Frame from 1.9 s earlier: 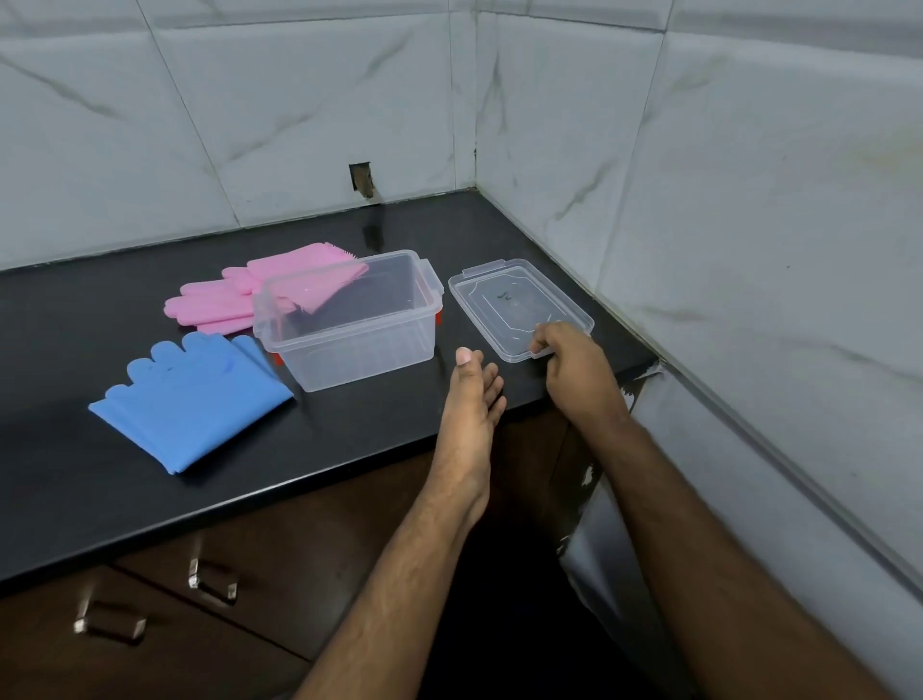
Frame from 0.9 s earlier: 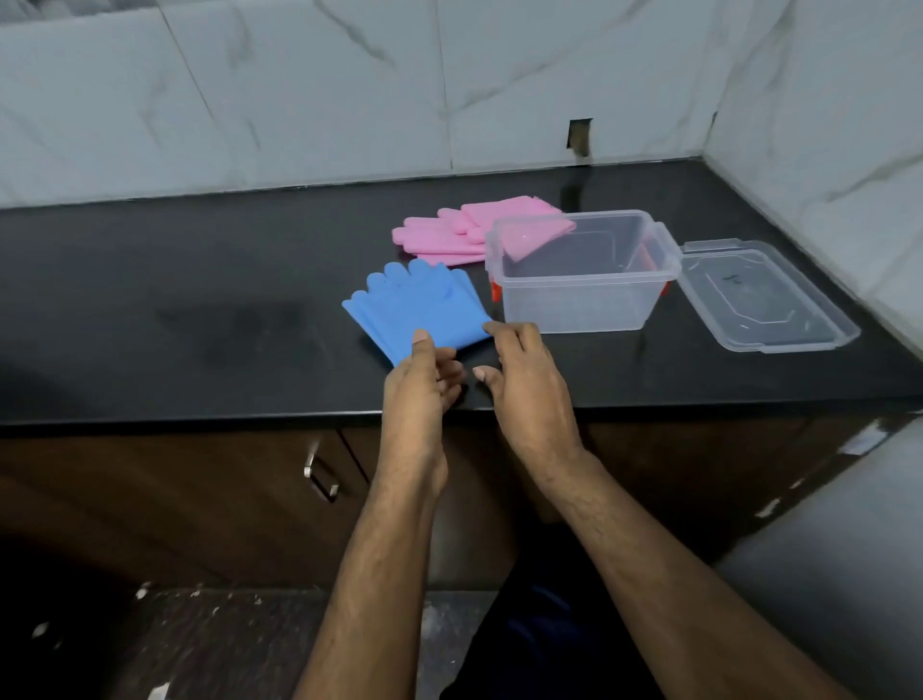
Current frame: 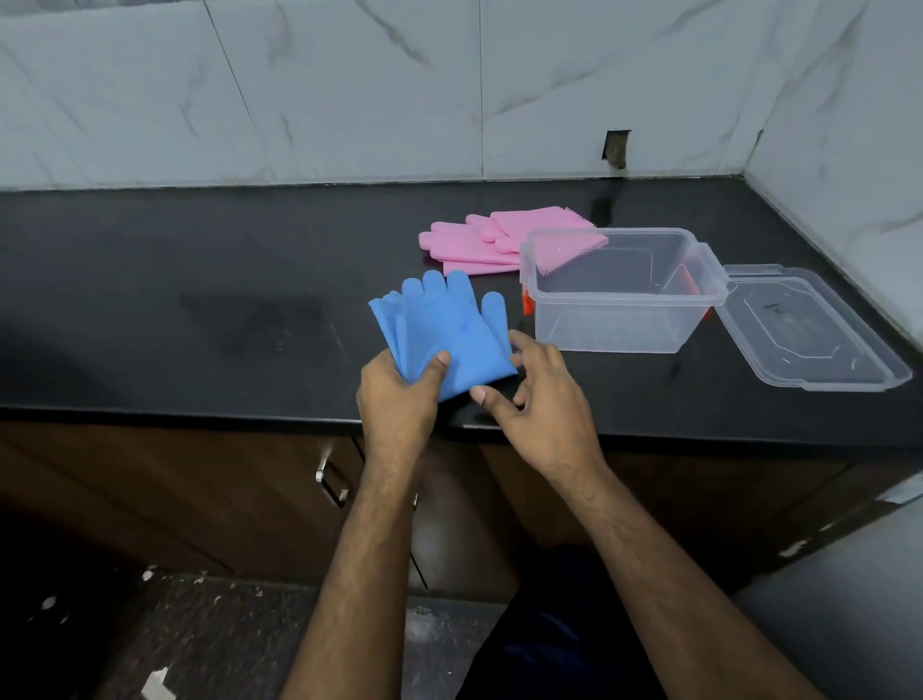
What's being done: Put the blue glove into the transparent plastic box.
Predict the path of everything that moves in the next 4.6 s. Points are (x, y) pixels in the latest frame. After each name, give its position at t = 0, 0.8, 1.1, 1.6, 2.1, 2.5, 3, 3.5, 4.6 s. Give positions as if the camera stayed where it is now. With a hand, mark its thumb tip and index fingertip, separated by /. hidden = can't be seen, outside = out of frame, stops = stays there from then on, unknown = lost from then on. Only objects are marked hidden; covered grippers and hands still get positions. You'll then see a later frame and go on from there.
blue rubber gloves: (444, 333) (466, 377) (471, 407) (469, 390) (462, 355) (461, 350) (456, 350) (455, 339) (408, 344)
left hand: (445, 352)/(431, 350) (441, 414)/(462, 395) (439, 421)/(444, 395) (426, 399)/(435, 388) (415, 352)/(400, 389) (427, 338)/(408, 370) (416, 335)/(396, 381) (417, 337)/(398, 381) (314, 335)/(455, 355)
right hand: (476, 386)/(511, 330) (502, 408)/(507, 410) (525, 386)/(506, 405) (515, 397)/(514, 395) (519, 352)/(530, 384) (507, 329)/(534, 380) (499, 360)/(519, 352) (489, 413)/(454, 368) (466, 322)/(444, 326)

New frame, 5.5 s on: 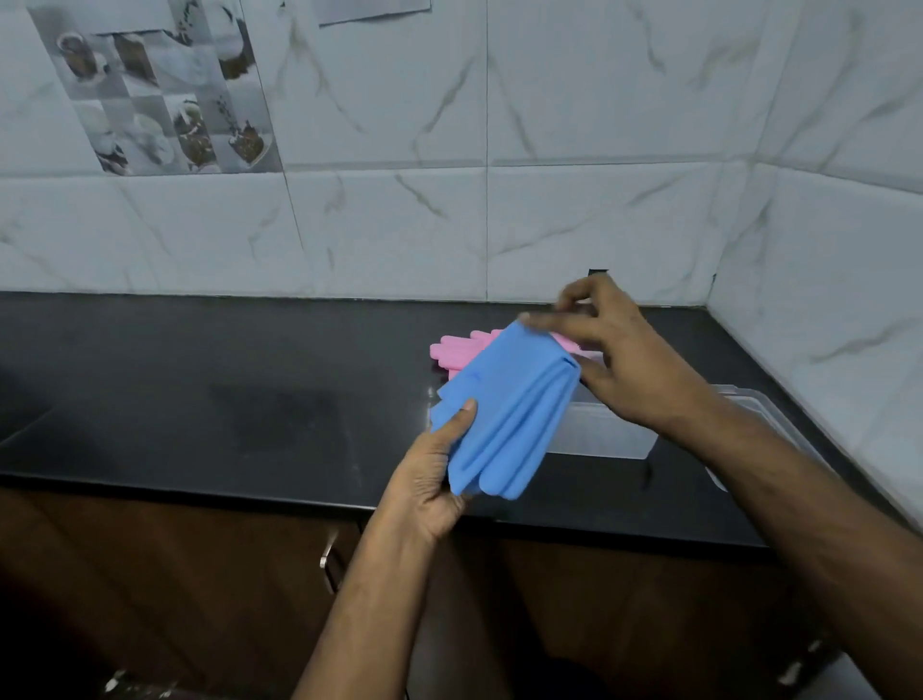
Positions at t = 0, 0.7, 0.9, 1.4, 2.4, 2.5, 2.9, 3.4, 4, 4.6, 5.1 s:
blue rubber gloves: (508, 408) (573, 309) (586, 339) (595, 375) (581, 394) (580, 394) (586, 392) (593, 386) (594, 385) (589, 389) (590, 374)
left hand: (482, 404)/(495, 403) (548, 297)/(540, 296) (569, 313)/(556, 317) (560, 337)/(540, 360) (560, 347)/(540, 360) (560, 347)/(541, 360) (556, 344)/(541, 363) (556, 344)/(541, 364) (584, 343)/(574, 347) (566, 343)/(554, 368) (553, 340)/(544, 361)
right hand: (558, 349)/(522, 318) (600, 279)/(600, 276) (617, 322)/(624, 311) (621, 316)/(631, 355) (608, 365)/(616, 384) (611, 360)/(617, 382) (582, 350)/(602, 365) (609, 325)/(610, 350) (608, 327)/(619, 362) (622, 352)/(648, 330) (633, 335)/(635, 315)

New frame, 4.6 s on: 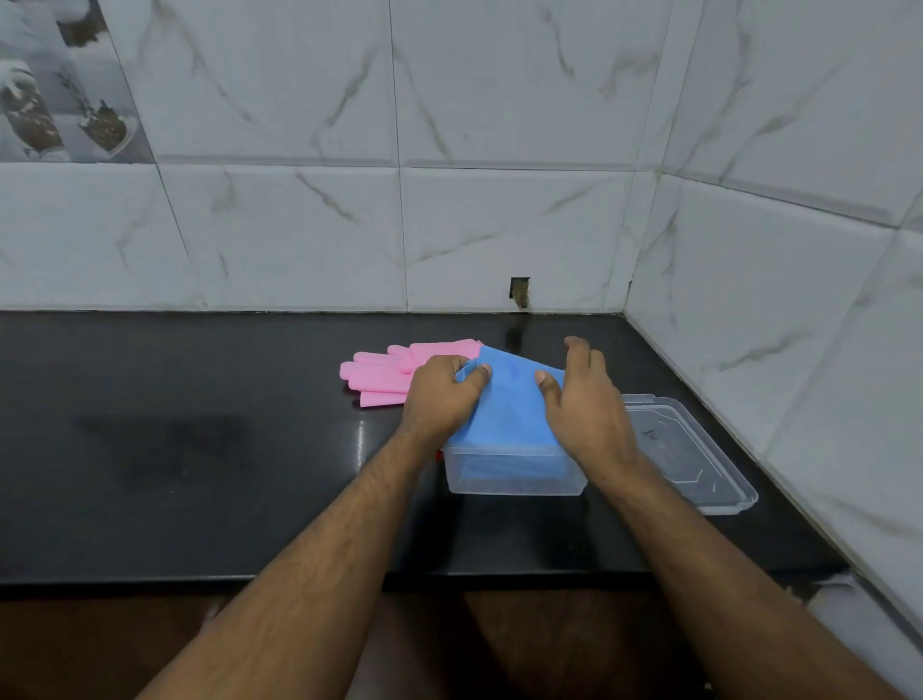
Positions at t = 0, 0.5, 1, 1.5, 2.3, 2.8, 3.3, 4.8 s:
blue rubber gloves: (509, 411) (509, 395) (518, 424) (512, 446) (496, 459) (495, 465) (492, 468) (499, 479)
transparent plastic box: (518, 450) (518, 450) (522, 460) (512, 475) (505, 472) stops
left hand: (483, 362)/(472, 389) (468, 359)/(460, 383) (484, 380)/(467, 387) (495, 395)/(487, 401) (474, 413)/(464, 411) (478, 419)/(467, 412) (473, 411)/(467, 413) (458, 459)/(477, 439)
right hand: (542, 369)/(568, 344) (552, 351)/(553, 330) (547, 377)/(560, 389) (557, 446)/(564, 424) (537, 503)/(536, 431) (541, 503)/(535, 448) (535, 456)/(525, 428) (551, 470)/(540, 457)

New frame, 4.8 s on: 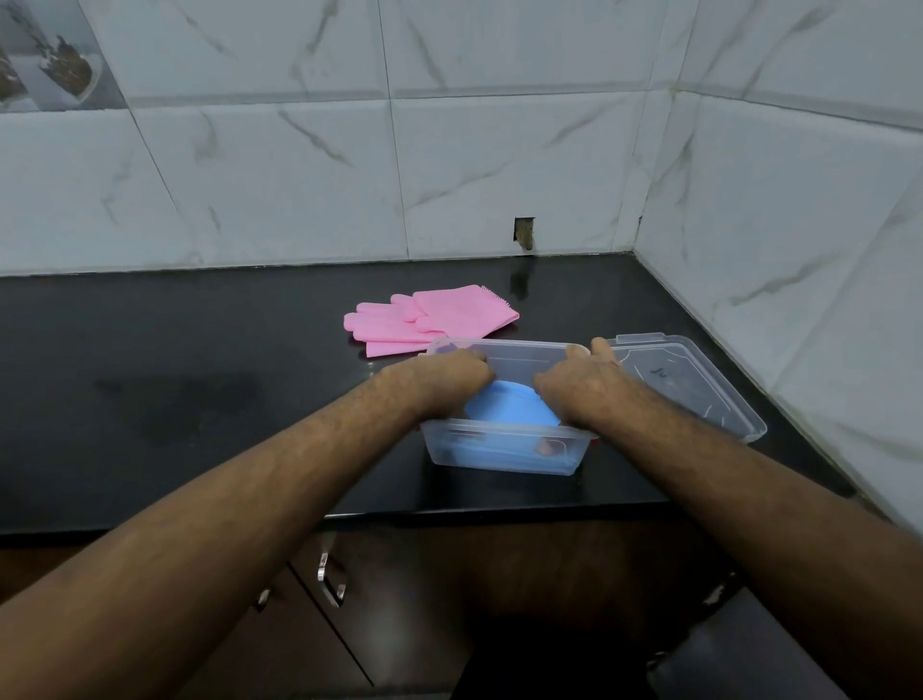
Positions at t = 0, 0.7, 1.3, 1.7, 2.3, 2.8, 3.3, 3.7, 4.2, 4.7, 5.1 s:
left hand: (467, 404)/(485, 384) (470, 426)/(480, 409) (480, 436)/(486, 406) (471, 423)/(479, 394) (454, 417)/(469, 379) (506, 398)/(483, 390) (500, 405)/(491, 392) (496, 383)/(482, 352) (495, 434)/(512, 371) (498, 441)/(504, 379) (502, 444)/(496, 397)
right hand: (560, 412)/(548, 399) (549, 436)/(551, 408) (532, 444)/(529, 401) (525, 415)/(525, 376) (531, 387)/(535, 371) (529, 395)/(555, 378) (530, 392)/(550, 366) (552, 370)/(549, 357) (555, 377)/(561, 368) (558, 391)/(558, 357) (552, 400)/(565, 395)

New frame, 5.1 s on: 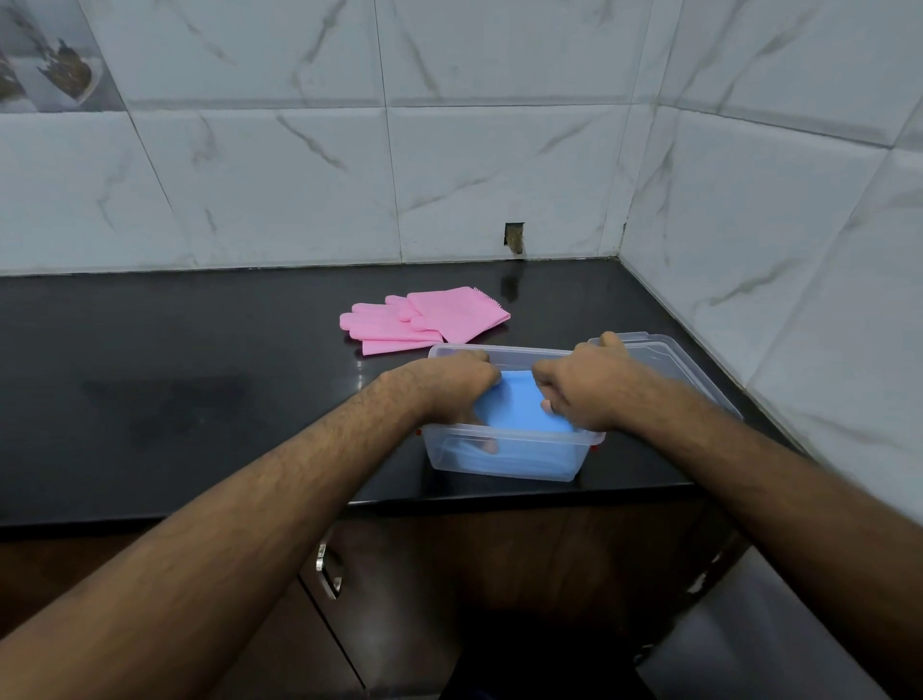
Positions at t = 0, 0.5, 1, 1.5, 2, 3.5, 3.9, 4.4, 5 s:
blue rubber gloves: (511, 419) (507, 424) (503, 422) (496, 423) (496, 425) (502, 417) (493, 423) (495, 424) (491, 418)
left hand: (496, 434)/(489, 390) (491, 423)/(492, 387) (477, 418)/(488, 397) (474, 438)/(471, 410) (481, 444)/(468, 410) (472, 424)/(478, 398) (468, 425)/(484, 394) stops
right hand: (543, 392)/(555, 387) (568, 415)/(527, 409) (561, 426)/(528, 426) (547, 424)/(545, 426) (555, 434)/(553, 429) (546, 412)/(537, 406) (550, 414)/(535, 429) (559, 417)/(539, 426) (534, 425)/(554, 416)

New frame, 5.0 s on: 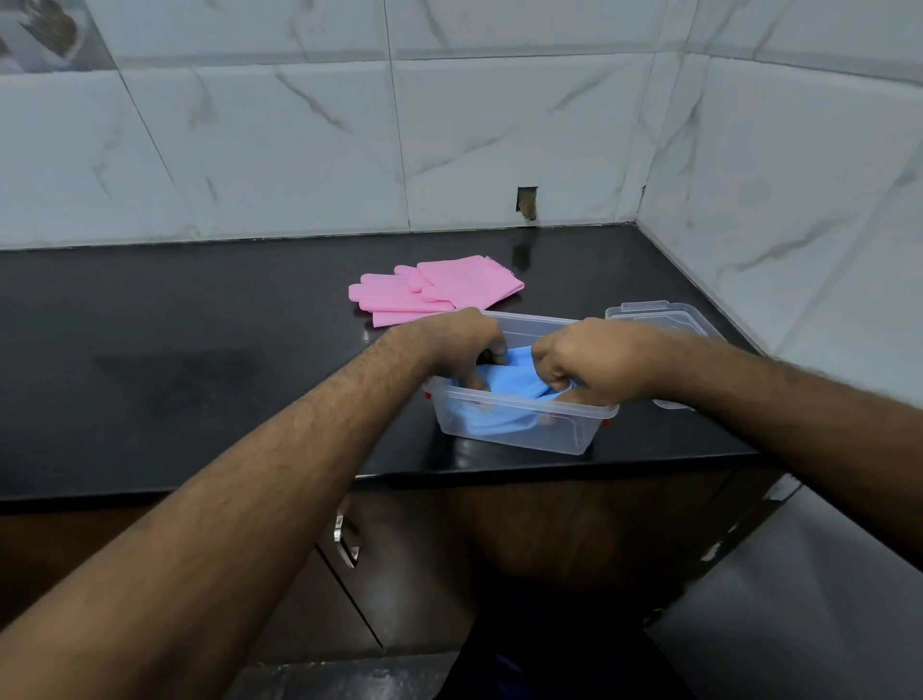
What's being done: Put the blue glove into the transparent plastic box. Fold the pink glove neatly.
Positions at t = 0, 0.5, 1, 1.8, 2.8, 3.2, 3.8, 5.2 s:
blue rubber gloves: (508, 390) (507, 391) (509, 390) (512, 399) (517, 397) (510, 402) (512, 403) (566, 323)
transparent plastic box: (519, 385) (519, 385) (518, 386) (519, 390) (518, 391) (517, 391) (514, 391) (578, 316)
left hand: (480, 395)/(497, 367) (477, 394)/(497, 367) (475, 398)/(493, 364) (496, 390)/(509, 362) (484, 401)/(488, 365) (471, 385)/(472, 371) (485, 396)/(473, 357) (486, 365)/(443, 319)
right hand: (553, 397)/(574, 387) (541, 386)/(518, 374) (556, 408)/(539, 404) (556, 417)/(563, 434) (550, 416)/(570, 378) (598, 406)/(584, 393) (550, 407)/(541, 351) (538, 398)/(520, 351)

